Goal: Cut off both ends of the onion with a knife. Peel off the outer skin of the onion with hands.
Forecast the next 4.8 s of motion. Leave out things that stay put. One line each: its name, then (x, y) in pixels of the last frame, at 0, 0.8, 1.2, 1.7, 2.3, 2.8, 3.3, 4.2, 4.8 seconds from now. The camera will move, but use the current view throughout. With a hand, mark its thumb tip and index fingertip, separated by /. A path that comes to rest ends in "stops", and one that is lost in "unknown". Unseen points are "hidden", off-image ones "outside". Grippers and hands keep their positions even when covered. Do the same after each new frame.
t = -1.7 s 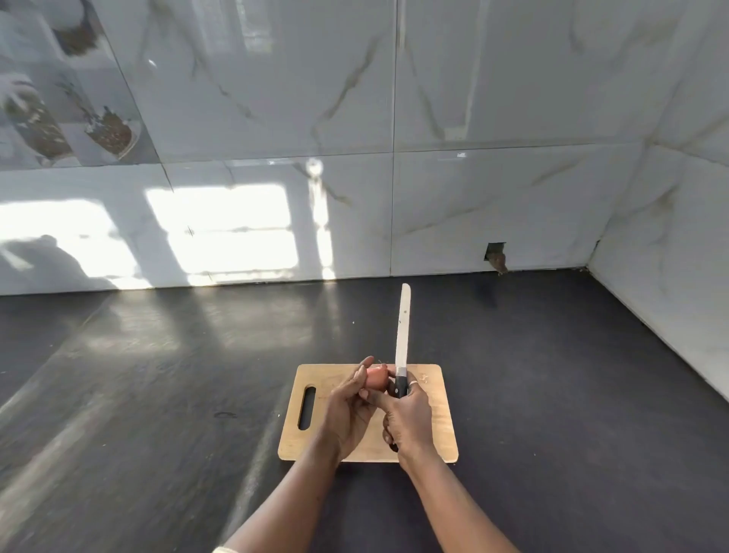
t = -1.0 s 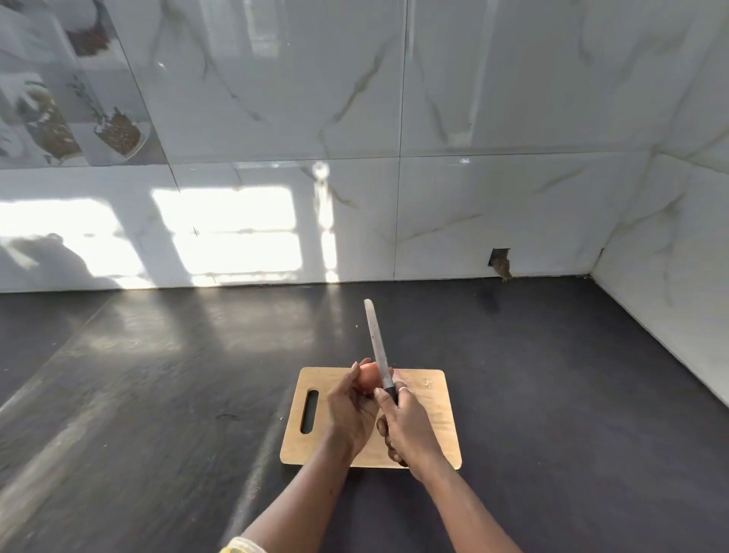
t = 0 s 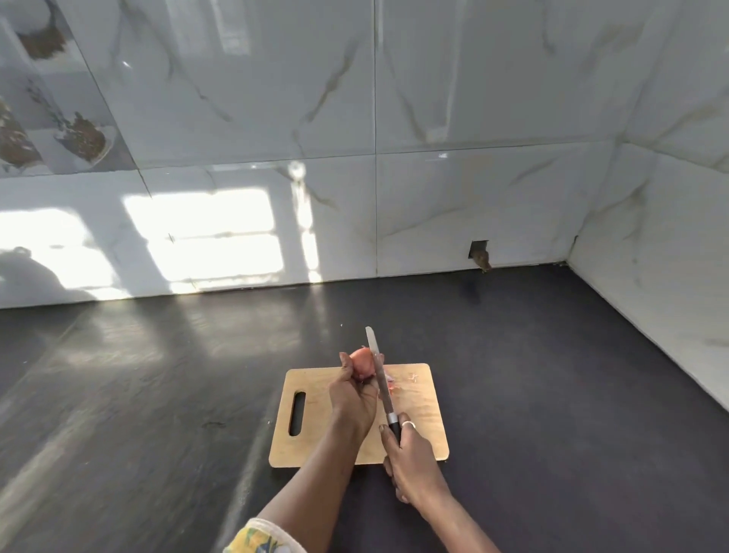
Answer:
red onion: (361, 363) (328, 364) (322, 374) (327, 378) (359, 379) (376, 386) (378, 391) (379, 390) (388, 385)
black-handled knife: (387, 404) (416, 394) (419, 394) (427, 396) stops
left hand: (349, 353)/(370, 354) (320, 354)/(317, 351) (316, 363)/(295, 365) (325, 364)/(304, 364) (352, 375)/(353, 351) (358, 390)/(359, 377) (359, 393)/(364, 387) (356, 390)/(358, 387) (355, 386)/(359, 387)
right hand: (382, 422)/(380, 426) (430, 417)/(424, 399) (430, 419)/(431, 399) (438, 417)/(436, 405) (354, 389)/(364, 362) (361, 411)/(371, 367) (365, 413)/(373, 372) (369, 415)/(377, 375) (377, 414)/(386, 375)

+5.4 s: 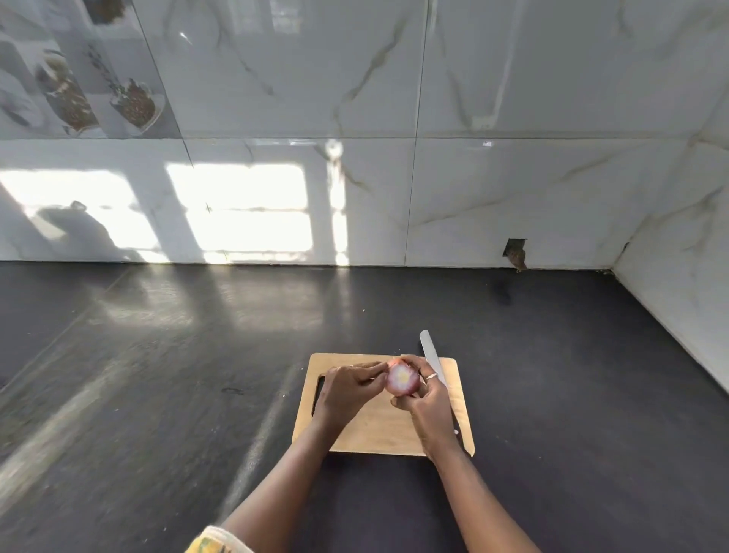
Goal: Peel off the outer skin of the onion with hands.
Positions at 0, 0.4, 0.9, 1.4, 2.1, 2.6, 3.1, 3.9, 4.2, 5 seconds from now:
left hand: (382, 376)/(386, 363) (381, 375)/(385, 365) (378, 372)/(382, 365) (375, 373)/(379, 367) (378, 375)/(380, 373) (380, 377)/(380, 379) (383, 376)/(387, 366) (382, 374)/(385, 379) (386, 377)/(387, 370) (383, 372)/(387, 369)
right hand: (392, 406)/(395, 361) (391, 403)/(395, 359) (392, 405)/(394, 360) (392, 408)/(394, 364) (392, 411)/(394, 366) (396, 409)/(400, 360) (383, 393)/(398, 362) (381, 398)/(398, 363) (384, 395)/(398, 362) (386, 405)/(397, 364)

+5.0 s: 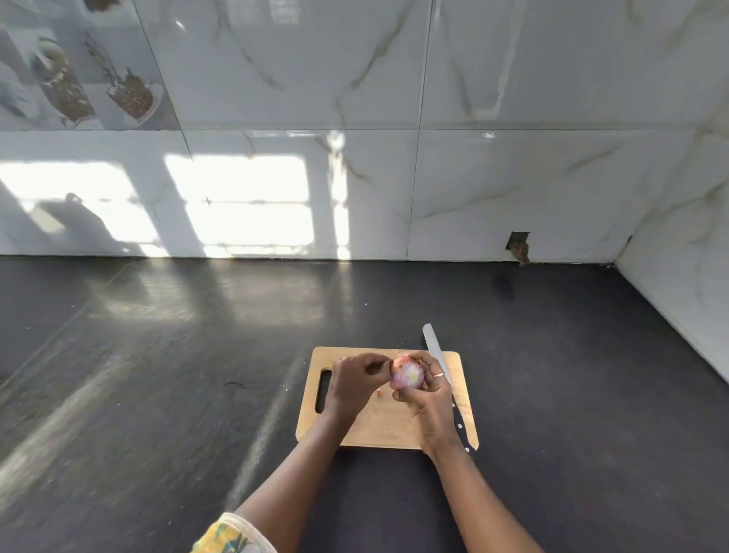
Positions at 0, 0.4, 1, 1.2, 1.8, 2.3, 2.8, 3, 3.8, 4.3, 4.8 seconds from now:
left hand: (386, 366)/(390, 363) (377, 370)/(384, 360) (387, 372)/(388, 363) (388, 371)/(388, 371) (378, 368)/(380, 343) (379, 362)/(385, 356) (372, 358)/(382, 355) (369, 360)/(373, 351) (398, 366)/(402, 356) (388, 369)/(406, 354) (382, 361)/(387, 351)
right hand: (390, 399)/(401, 358) (387, 385)/(402, 356) (390, 395)/(396, 356) (389, 395)/(394, 357) (385, 395)/(399, 357) (370, 396)/(391, 356) (385, 391)/(400, 357) (401, 392)/(401, 354) (387, 378)/(401, 346) (387, 386)/(400, 356) (380, 390)/(410, 361)

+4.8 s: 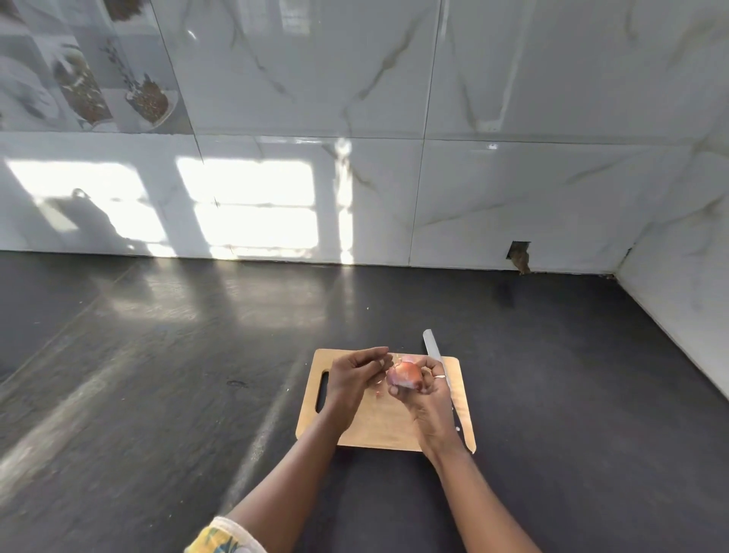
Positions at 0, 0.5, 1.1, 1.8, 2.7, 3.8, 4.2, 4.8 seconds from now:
left hand: (382, 364)/(388, 353) (393, 371)/(399, 364) (389, 378)/(392, 363) (380, 367)/(390, 366) (400, 373)/(399, 364) (385, 376)/(388, 373) (374, 371)/(381, 376) (372, 368)/(373, 369)
right hand: (380, 390)/(410, 364) (384, 392)/(397, 359) (379, 396)/(398, 357) (386, 395)/(403, 364) (389, 386)/(401, 365) (382, 391)/(404, 363) (385, 385)/(405, 362) (418, 364)/(410, 361)

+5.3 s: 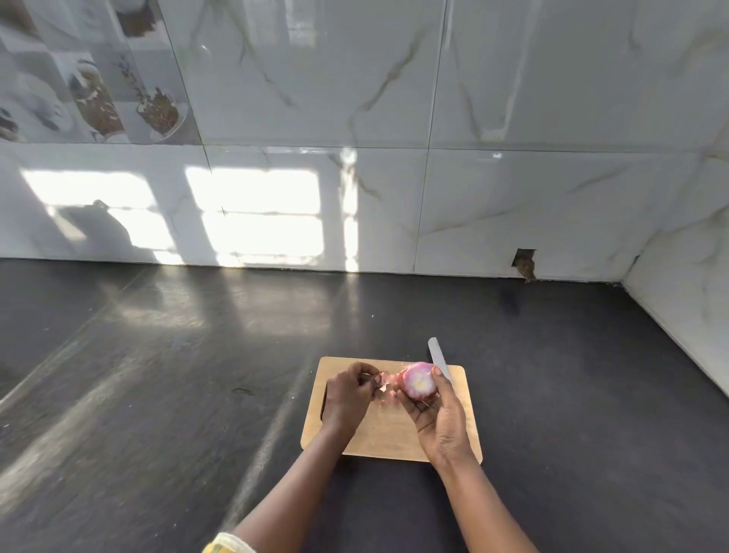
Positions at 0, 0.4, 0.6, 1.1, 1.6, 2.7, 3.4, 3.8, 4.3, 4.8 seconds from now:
left hand: (378, 379)/(382, 378) (366, 375)/(369, 372) (357, 371)/(360, 370) (343, 366)/(348, 364) (405, 373)/(403, 353) (399, 375)/(392, 363) (392, 368)/(393, 369) (374, 359)/(374, 361) (385, 369)/(383, 359) (395, 371)/(395, 370)
right hand: (429, 369)/(415, 367) (436, 365)/(419, 359) (434, 365)/(419, 361) (436, 357)/(424, 349) (424, 367)/(413, 366) (409, 372)/(405, 369) (407, 379)/(409, 370) (416, 378)/(413, 369) (414, 374)/(406, 366) (402, 386)/(413, 371)

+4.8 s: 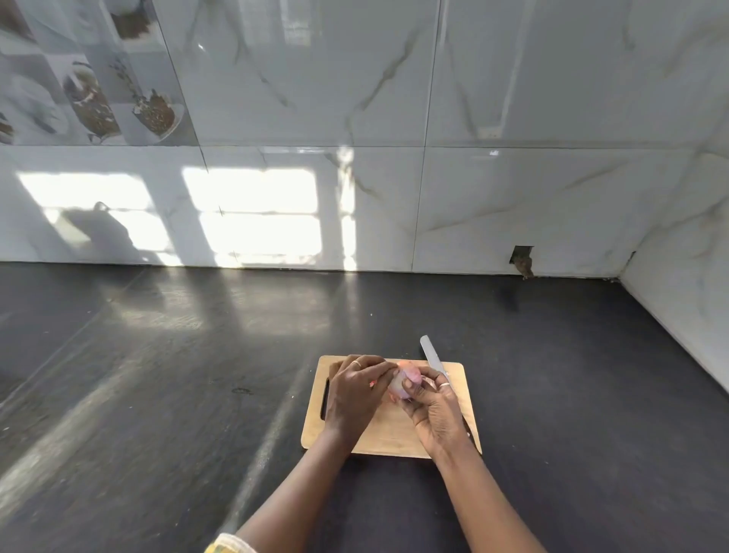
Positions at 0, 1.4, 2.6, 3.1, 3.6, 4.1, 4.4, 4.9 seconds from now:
left hand: (394, 369)/(394, 368) (386, 364)/(389, 362) (385, 370)/(390, 368) (376, 368)/(377, 371) (378, 371)/(389, 361) (391, 368)/(395, 377) (386, 374)/(396, 373) (382, 373)/(382, 364)

